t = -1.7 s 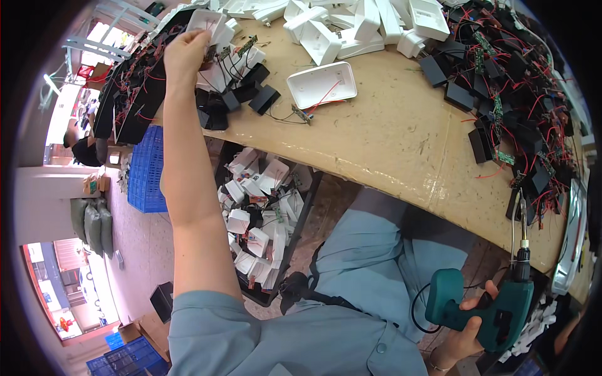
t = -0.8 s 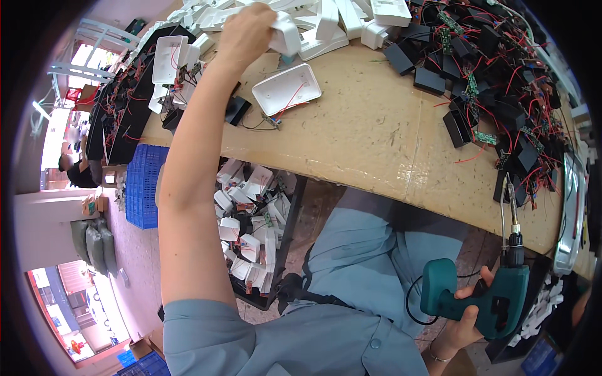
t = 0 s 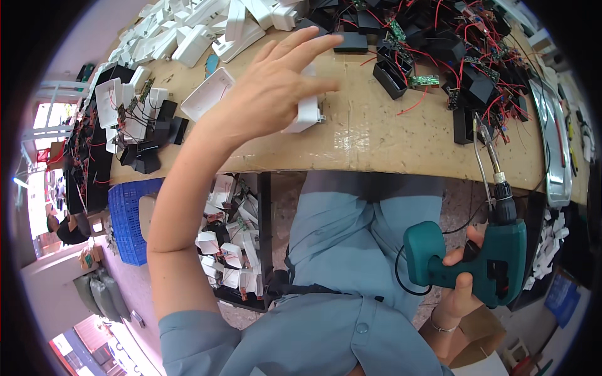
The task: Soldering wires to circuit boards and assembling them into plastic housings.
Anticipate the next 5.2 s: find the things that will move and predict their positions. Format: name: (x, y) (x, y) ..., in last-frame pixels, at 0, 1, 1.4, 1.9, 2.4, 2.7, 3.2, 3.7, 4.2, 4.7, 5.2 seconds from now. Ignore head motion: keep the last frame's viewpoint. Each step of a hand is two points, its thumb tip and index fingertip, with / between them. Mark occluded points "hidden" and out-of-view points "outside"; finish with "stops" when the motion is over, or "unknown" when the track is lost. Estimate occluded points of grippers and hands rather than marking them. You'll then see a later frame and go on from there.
green soldering gun: (489, 263) (489, 263) (494, 264) (490, 261) (489, 257) (488, 256) (486, 253) (458, 178) (456, 158) (498, 211) (463, 259)
white plastic housing: (303, 108) (375, 124) (375, 124) (375, 124) (375, 124) (375, 124) (375, 124) (375, 124) (375, 124) (376, 118) (386, 119)
circuit board with wired black box: (376, 39) (376, 39) (401, 41) (293, 25) (285, 71) (292, 69) (296, 78) (298, 98) (305, 125) (292, 126) (293, 126)
left hand: (291, 84)/(338, 73) (376, 57)/(379, 43) (401, 27)/(391, 23) (268, 17)/(269, 4) (274, 89)/(255, 76) (270, 65)/(261, 62) (290, 88)/(292, 79) (320, 133)/(333, 126) (363, 158)/(368, 154) (373, 154)/(376, 145) (369, 130)/(368, 124)
right hand: (466, 276)/(491, 231) (463, 275)/(490, 231) (469, 275)/(496, 233) (467, 272)/(493, 229) (464, 270)/(494, 224) (463, 269)/(494, 224) (461, 267)/(489, 219) (467, 201)/(443, 145) (461, 166)/(442, 123) (484, 239)/(485, 177) (436, 284)/(450, 239)

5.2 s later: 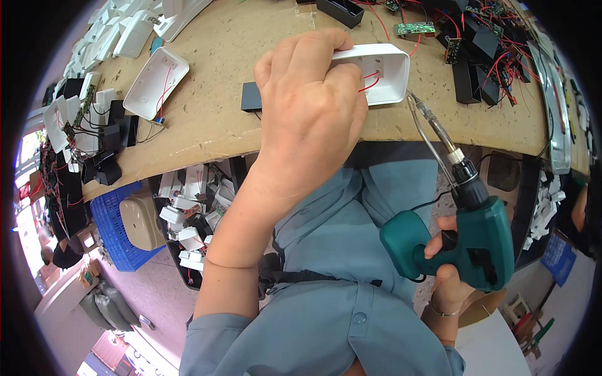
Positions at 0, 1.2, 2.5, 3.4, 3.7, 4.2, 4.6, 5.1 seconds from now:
green soldering gun: (474, 241) (463, 216) (464, 220) (472, 244) (484, 261) (488, 257) (482, 262) (464, 243)
white plastic housing: (372, 73) (372, 72) (374, 74) (372, 72) (365, 76) (355, 74) (364, 72) (374, 72)
circuit board with wired black box: (252, 97) (254, 96) (255, 96) (251, 97) (251, 97) (253, 96) (254, 85) (250, 101)
left hand: (350, 89)/(348, 82) (339, 92)/(333, 90) (340, 91)/(333, 91) (339, 91)/(337, 86) (353, 110)/(356, 89) (364, 122)/(377, 109) (364, 97)/(365, 89) (364, 79)/(359, 77)
right hand: (446, 274)/(457, 215) (418, 251)/(447, 201) (420, 253)/(458, 196) (425, 277)/(462, 215) (442, 290)/(468, 226) (448, 287)/(475, 222) (438, 289)/(464, 228) (417, 273)/(442, 217)

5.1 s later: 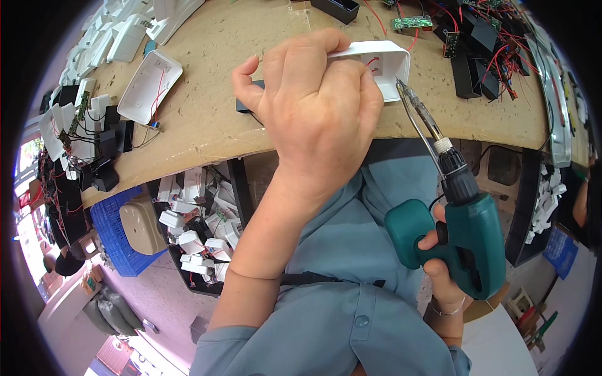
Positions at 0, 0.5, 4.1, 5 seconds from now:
green soldering gun: (468, 241) (465, 227) (469, 218) (491, 251)
right hand: (420, 273)/(444, 214) (419, 262)/(442, 204) (422, 250)/(458, 192) (446, 277)/(474, 213)

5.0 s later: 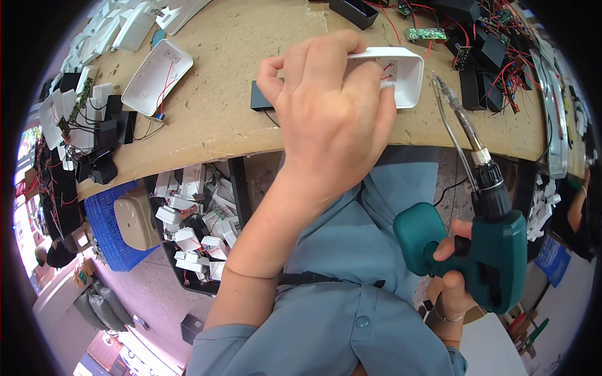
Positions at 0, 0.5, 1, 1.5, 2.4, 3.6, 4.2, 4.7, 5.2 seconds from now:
green soldering gun: (489, 257) (499, 249) (501, 239) (499, 239) (515, 238) (513, 247) (512, 245) (514, 239) (511, 220)
white plastic housing: (386, 75) (379, 67) (110, 82) (116, 85) stops
white plastic housing: (183, 14) (183, 14) (183, 14) (183, 14) outside (370, 105) (362, 88) stops
circuit board with wired black box: (261, 97) (273, 87) (176, 118) (123, 147) stops
circuit board with wired black box: (354, 12) (354, 12) (354, 12) (354, 12) (354, 12) (354, 12) (368, 4) outside (247, 108)
left hand: (374, 90)/(368, 82) (357, 103)/(350, 39) (114, 92)/(80, 97) (147, 55)/(135, 44) unknown
right hand: (446, 281)/(473, 220) (470, 271)/(497, 216) (477, 261)/(499, 207) (477, 260)/(499, 204) (499, 260)/(516, 202) (492, 271)/(511, 211) (490, 269)/(511, 209) (495, 262)/(513, 201) (494, 254)/(502, 185)

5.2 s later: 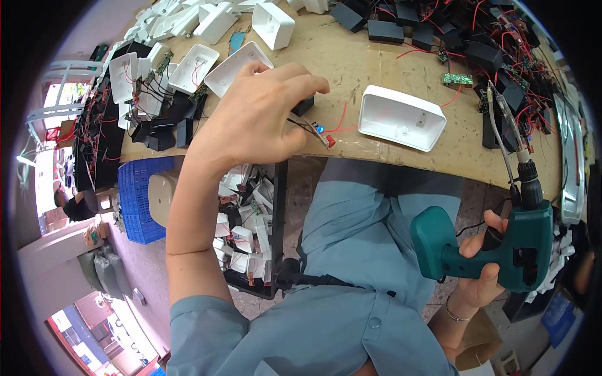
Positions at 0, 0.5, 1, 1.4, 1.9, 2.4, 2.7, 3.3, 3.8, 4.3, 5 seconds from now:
green soldering gun: (513, 243) (507, 238) (488, 180) (482, 164) (500, 179) (498, 257) (481, 252) (479, 240) stops
white plastic housing: (402, 118) (402, 118) (402, 118) (402, 118) (416, 113) (419, 113) (418, 113) (419, 113) (421, 113) hidden hidden
circuit board with wired black box: (310, 118) (294, 102) (305, 143) (398, 165) (312, 150) (315, 149) (317, 148) (319, 147) (319, 147) hidden hidden
left hand: (295, 127)/(318, 90) (348, 168)/(342, 148) (395, 163)/(408, 150) (389, 140)/(400, 132) (402, 127)/(406, 119) (403, 125)/(404, 116) (397, 125)/(396, 121) (392, 124)/(390, 120) (395, 126)/(390, 120) unknown
right hand: (495, 270)/(508, 214) (489, 263)/(501, 204) (490, 207)/(471, 148) (484, 186)/(462, 136) (497, 202)/(488, 144) (470, 286)/(486, 227) (450, 275)/(470, 230) (444, 261)/(468, 223) (445, 256)/(466, 224) (443, 258)/(466, 231) (443, 260)/(468, 227)

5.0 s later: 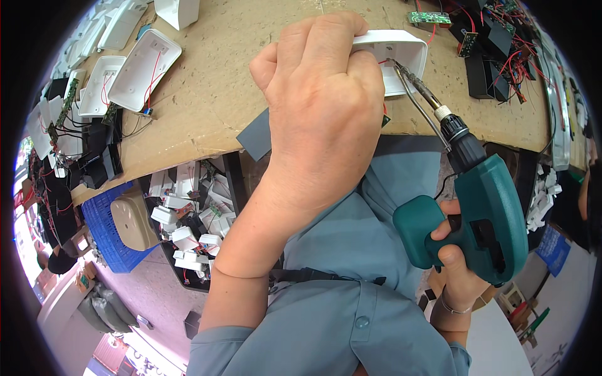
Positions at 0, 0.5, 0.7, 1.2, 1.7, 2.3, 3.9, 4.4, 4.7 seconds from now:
green soldering gun: (483, 216) (483, 213) (484, 211) (485, 219) (500, 242) (507, 241) (515, 178) (509, 218) (499, 235)
white plastic housing: hidden (390, 61) (387, 61) (388, 61) (381, 60) (358, 59) (359, 45) (357, 35) (381, 61)
circuit board with wired black box: hidden (256, 136) (254, 137) (255, 136) (247, 141) (261, 129) (251, 144) (333, 94) (247, 121)
right hand: (444, 252)/(464, 197) (443, 248)/(461, 195) (443, 248)/(463, 195) (445, 258)/(467, 196) (465, 278)/(484, 204) (471, 274)/(495, 205) (522, 216)/(484, 131) (497, 265)/(490, 178) (475, 277)/(480, 201)

